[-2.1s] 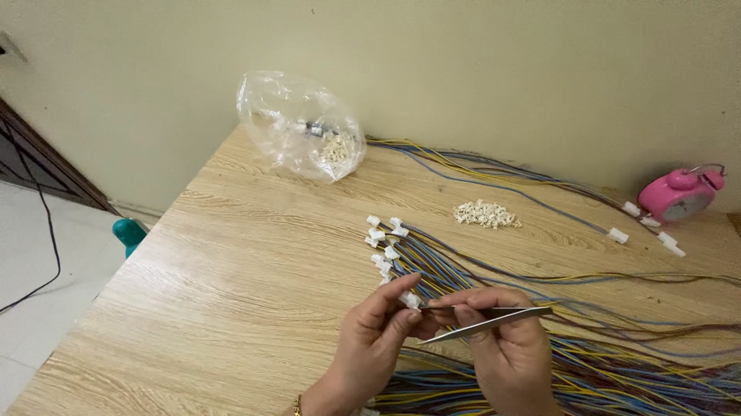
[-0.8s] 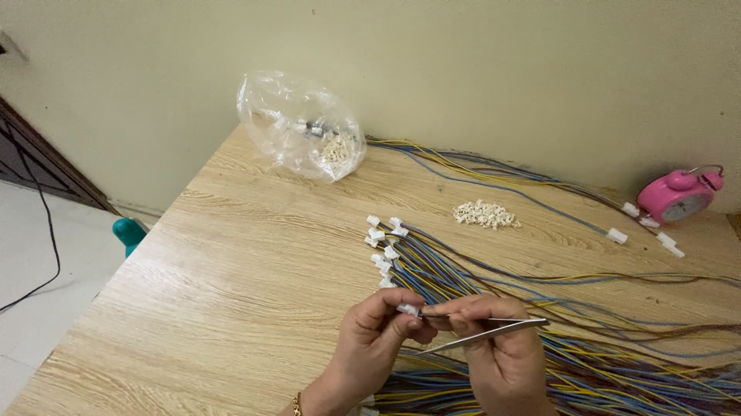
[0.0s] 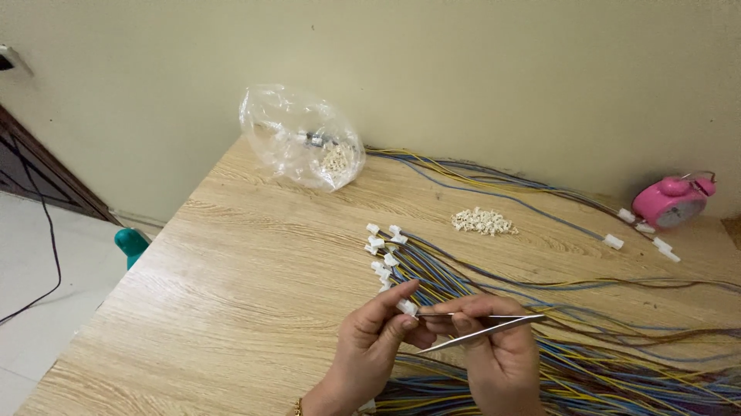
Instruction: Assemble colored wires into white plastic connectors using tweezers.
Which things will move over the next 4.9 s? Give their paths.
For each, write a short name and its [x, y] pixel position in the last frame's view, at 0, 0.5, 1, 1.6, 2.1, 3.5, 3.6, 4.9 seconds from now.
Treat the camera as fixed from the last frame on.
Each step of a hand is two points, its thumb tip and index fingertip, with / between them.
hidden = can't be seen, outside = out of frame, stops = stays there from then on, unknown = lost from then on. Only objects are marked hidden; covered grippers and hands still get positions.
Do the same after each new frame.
metal tweezers: [486, 329] [484, 341] [460, 335] [455, 343] [459, 345] [441, 348] [440, 348] [414, 361]
left hand: [411, 319]/[415, 285] [404, 309]/[414, 283] [403, 309]/[414, 294] [408, 313]/[413, 308] [409, 316]/[409, 314] [394, 298]/[412, 299] [395, 299]/[412, 300] [397, 301]/[415, 307]
right hand: [462, 318]/[467, 309] [461, 323]/[466, 316] [456, 335]/[436, 310] [428, 331]/[431, 322] [429, 324]/[434, 320] [421, 330]/[420, 310] [421, 327]/[419, 308] [415, 327]/[420, 308]

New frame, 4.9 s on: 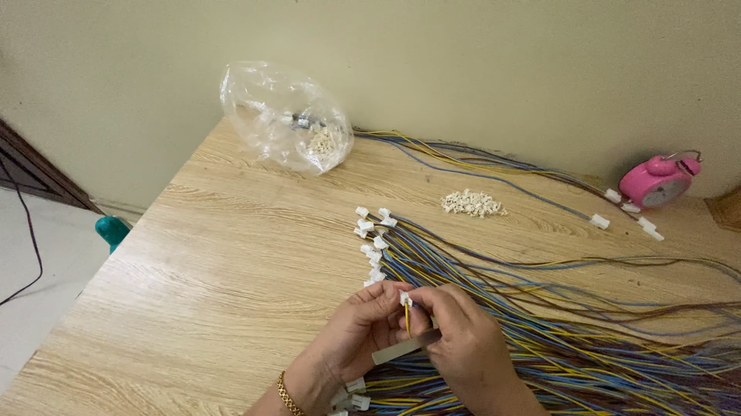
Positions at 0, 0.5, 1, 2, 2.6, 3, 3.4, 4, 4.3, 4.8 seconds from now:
metal tweezers: [409, 346] [411, 347] [408, 351] [417, 339] [422, 341] [431, 336] [460, 312] [453, 304] [448, 308] [452, 316]
left hand: [392, 287]/[410, 293] [395, 287]/[416, 300] [393, 289]/[408, 292] [395, 291]/[410, 291] [401, 293]/[414, 292] [392, 285]/[408, 284] [388, 280]/[402, 278] [402, 291]/[410, 287] [404, 293]/[410, 288] [403, 297]/[407, 293]
right hand: [410, 312]/[415, 293] [412, 313]/[410, 292] [413, 314]/[417, 297] [432, 328]/[416, 293] [430, 323]/[419, 296] [424, 311]/[419, 282] [465, 317]/[447, 303] [430, 312]/[426, 291] [424, 312]/[424, 300] [425, 314]/[428, 304]

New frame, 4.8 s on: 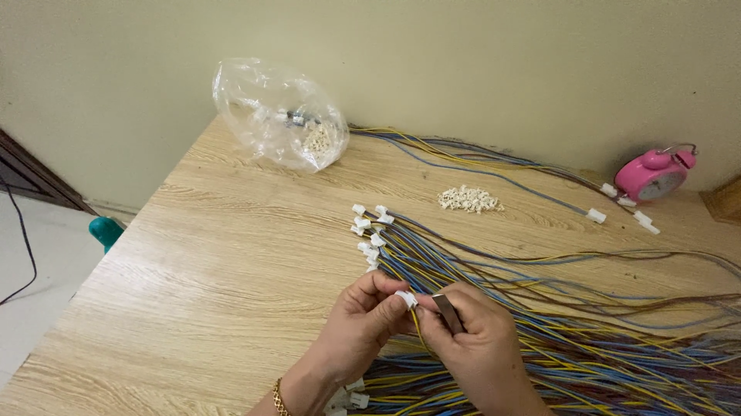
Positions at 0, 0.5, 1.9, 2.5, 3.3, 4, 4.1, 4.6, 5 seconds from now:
metal tweezers: [449, 314] [458, 312] [427, 304] [424, 299] stops
right hand: [422, 312]/[424, 303] [427, 319]/[425, 310] [429, 318]/[437, 317] [425, 310]/[435, 313] [420, 310]/[428, 310] [418, 311]/[429, 315] [417, 311]/[430, 315] [419, 308]/[426, 304] [419, 313]/[428, 307]

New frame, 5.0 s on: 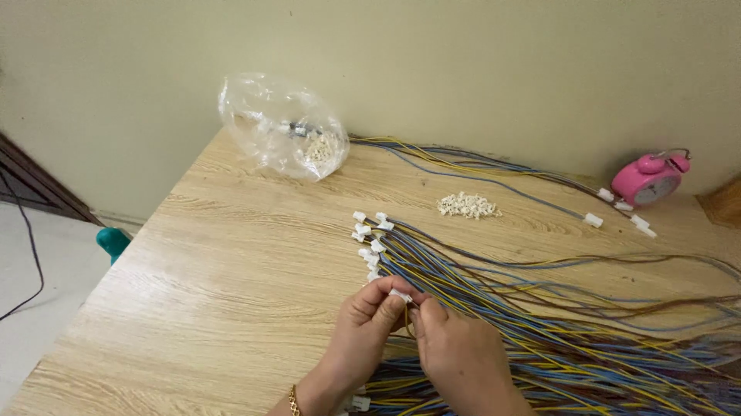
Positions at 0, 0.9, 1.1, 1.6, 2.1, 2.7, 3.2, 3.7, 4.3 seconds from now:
metal tweezers: [415, 305] [422, 305] [416, 303] [409, 306] [407, 305] [385, 300] [378, 296] stops
white connector with colored wires: [401, 296] [394, 288] [395, 290] [395, 291] [394, 292] [378, 287] stops
left hand: [402, 296]/[412, 293] [387, 287]/[400, 275] [389, 287]/[403, 276] [387, 286]/[402, 278] [385, 286]/[401, 283] [370, 282]/[386, 268] [358, 275]/[380, 277] stops
right hand: [414, 315]/[423, 310] [413, 316]/[424, 305] [414, 316]/[420, 305] [413, 314]/[411, 317] [412, 311]/[408, 336] [385, 303]/[384, 314] [378, 302]/[383, 310] [376, 297]/[382, 305] [379, 302]/[388, 314]

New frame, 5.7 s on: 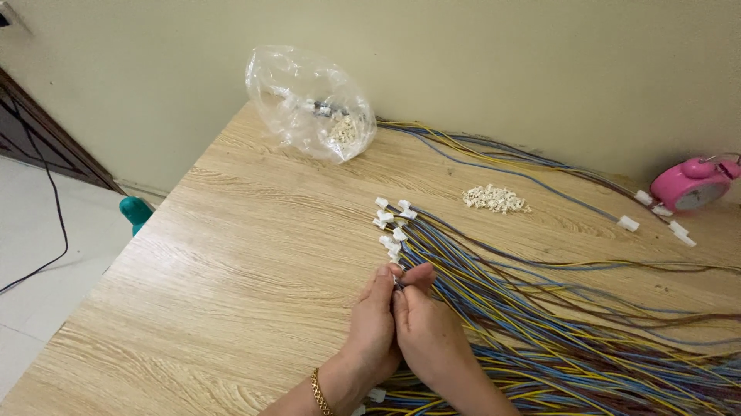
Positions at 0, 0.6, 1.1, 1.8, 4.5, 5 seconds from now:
metal tweezers: [398, 285] [398, 286] [406, 294] [560, 265] [599, 288] [599, 288]
white connector with colored wires: [395, 278] [394, 281] [398, 277] [402, 276] [413, 275] [416, 278]
left hand: [384, 269]/[401, 275] [382, 268]/[402, 274] [389, 270]/[405, 272] [389, 264]/[406, 269] [400, 268]/[412, 274] [402, 271]/[419, 271]
right hand: [395, 291]/[401, 303] [396, 292]/[401, 306] [408, 298]/[410, 306] [558, 273]/[569, 261] unknown

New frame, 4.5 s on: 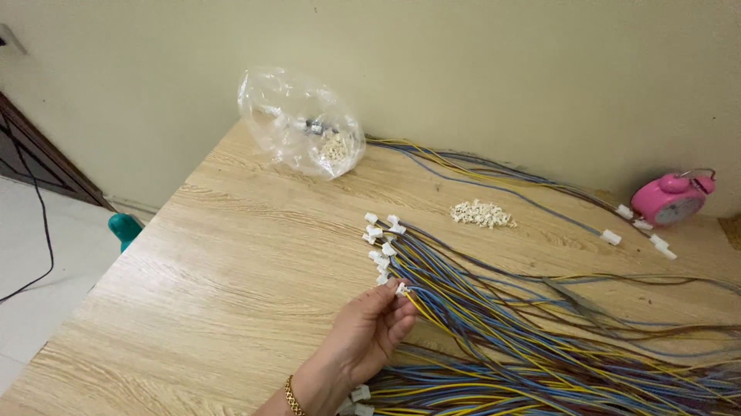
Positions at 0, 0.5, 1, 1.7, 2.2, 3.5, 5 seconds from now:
white connector with colored wires: [402, 289] [405, 291] [412, 302] [408, 292] [422, 298] [428, 313] [414, 306]
left hand: [389, 282]/[402, 287] [391, 284]/[408, 285] [399, 287]/[410, 300] [394, 285]/[413, 282] [411, 304]/[417, 291] [429, 330]/[419, 309] [424, 315]/[423, 288]

